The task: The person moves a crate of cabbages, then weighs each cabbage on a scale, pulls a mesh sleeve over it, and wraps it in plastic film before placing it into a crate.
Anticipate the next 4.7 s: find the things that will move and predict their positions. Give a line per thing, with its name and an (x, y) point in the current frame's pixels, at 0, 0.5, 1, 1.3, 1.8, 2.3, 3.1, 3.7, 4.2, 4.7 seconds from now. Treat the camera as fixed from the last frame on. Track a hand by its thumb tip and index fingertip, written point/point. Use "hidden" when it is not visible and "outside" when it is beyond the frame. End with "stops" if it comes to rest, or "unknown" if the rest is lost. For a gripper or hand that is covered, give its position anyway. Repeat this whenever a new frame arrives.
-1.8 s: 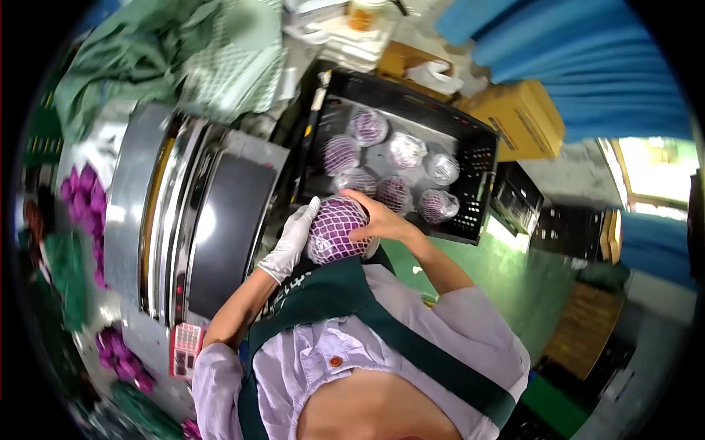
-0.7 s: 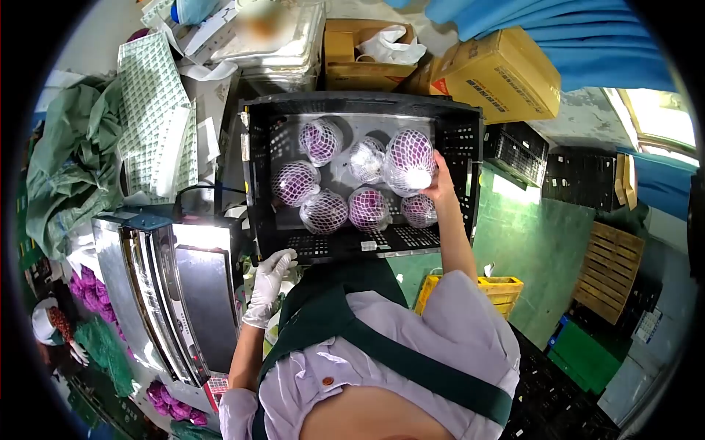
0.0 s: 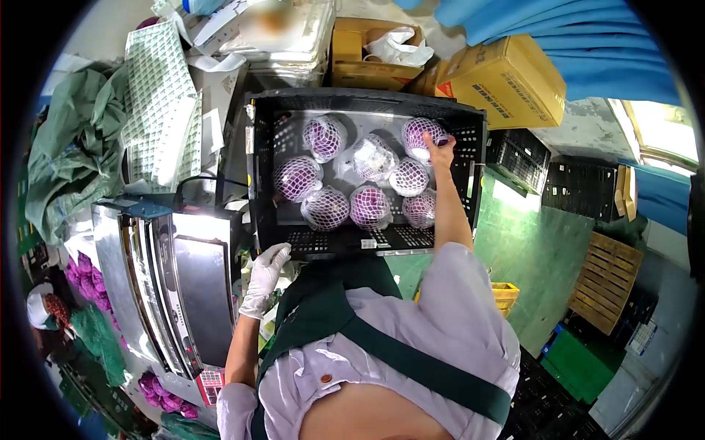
red cabbage: hidden hidden hidden hidden (104, 379) (96, 322) (120, 387) (165, 398) (170, 394) (170, 394)
white foam mesh sleeve: hidden hidden hidden hidden hidden hidden hidden (86, 238) (152, 407) (169, 396)
left hand: (285, 251)/(287, 247) (269, 282)/(270, 274) (275, 295)/(272, 286) (257, 309)/(257, 298) (173, 392)/(170, 380) (110, 313)/(97, 319) (126, 384)/(119, 380) (173, 397)/(159, 401) (156, 406)/(153, 401) (163, 408)/(157, 399)
right hand: (426, 135)/(451, 136) (391, 176)/(409, 148) (369, 200)/(367, 164) (358, 187)/(354, 160) (209, 346)/(203, 348) (236, 316)/(234, 315) (194, 333)/(193, 332) (90, 243)/(82, 233) (142, 407)/(121, 405) (159, 407)/(155, 405)

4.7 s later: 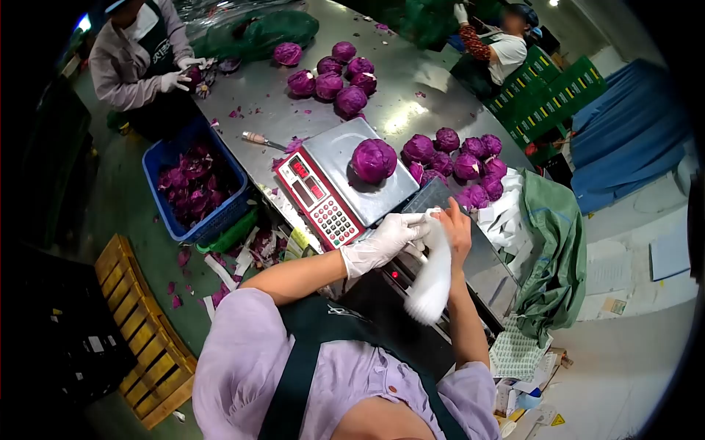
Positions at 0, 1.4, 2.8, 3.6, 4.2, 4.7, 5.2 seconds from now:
red cabbage: (373, 161) (379, 180) (490, 256) (487, 252) (414, 329) (407, 335) (402, 348)
white foam mesh sleeve: (433, 271) (370, 190) (488, 255) (487, 252) (414, 329) (406, 335) (401, 348)
clear plastic film sheet: hidden hidden (457, 285) (473, 266) (425, 317) (415, 327) (404, 347)
left hand: (429, 225)/(435, 223) (352, 161)/(369, 171) (434, 259)/(452, 260) (460, 258)/(491, 225) (431, 307)/(416, 329) (395, 328)/(382, 319) (412, 324)/(407, 318)
right hand: (432, 218)/(436, 211) (404, 172)/(399, 171) (471, 311)/(470, 300) (484, 278)/(505, 250) (437, 316)/(414, 315) (422, 361)/(419, 375) (417, 356)/(418, 358)

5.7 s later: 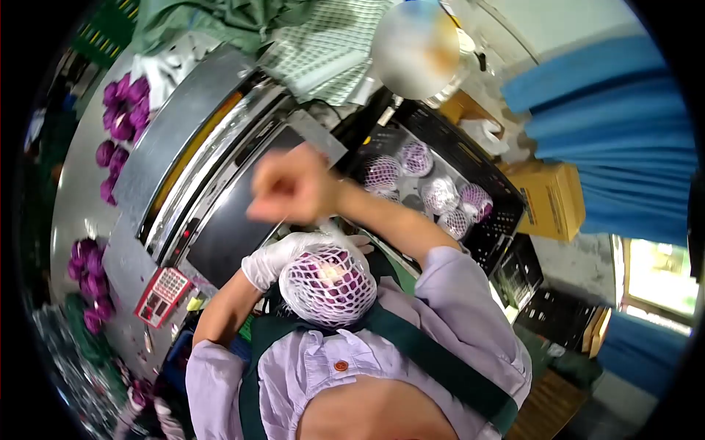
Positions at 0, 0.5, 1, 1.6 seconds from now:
red cabbage: (328, 284) (371, 239) (396, 144) hidden
white foam mesh sleeve: (328, 286) (370, 239) (396, 144) hidden
clear plastic film sheet: (328, 284) (371, 238) (396, 144) hidden
left hand: (331, 236)/(355, 241) (346, 201)/(359, 210) (261, 205)/(273, 203) (122, 282)/(132, 272)
right hand: (268, 223)/(273, 218) (395, 243)/(375, 206) (396, 137)/(397, 145) (193, 43)/(183, 40)

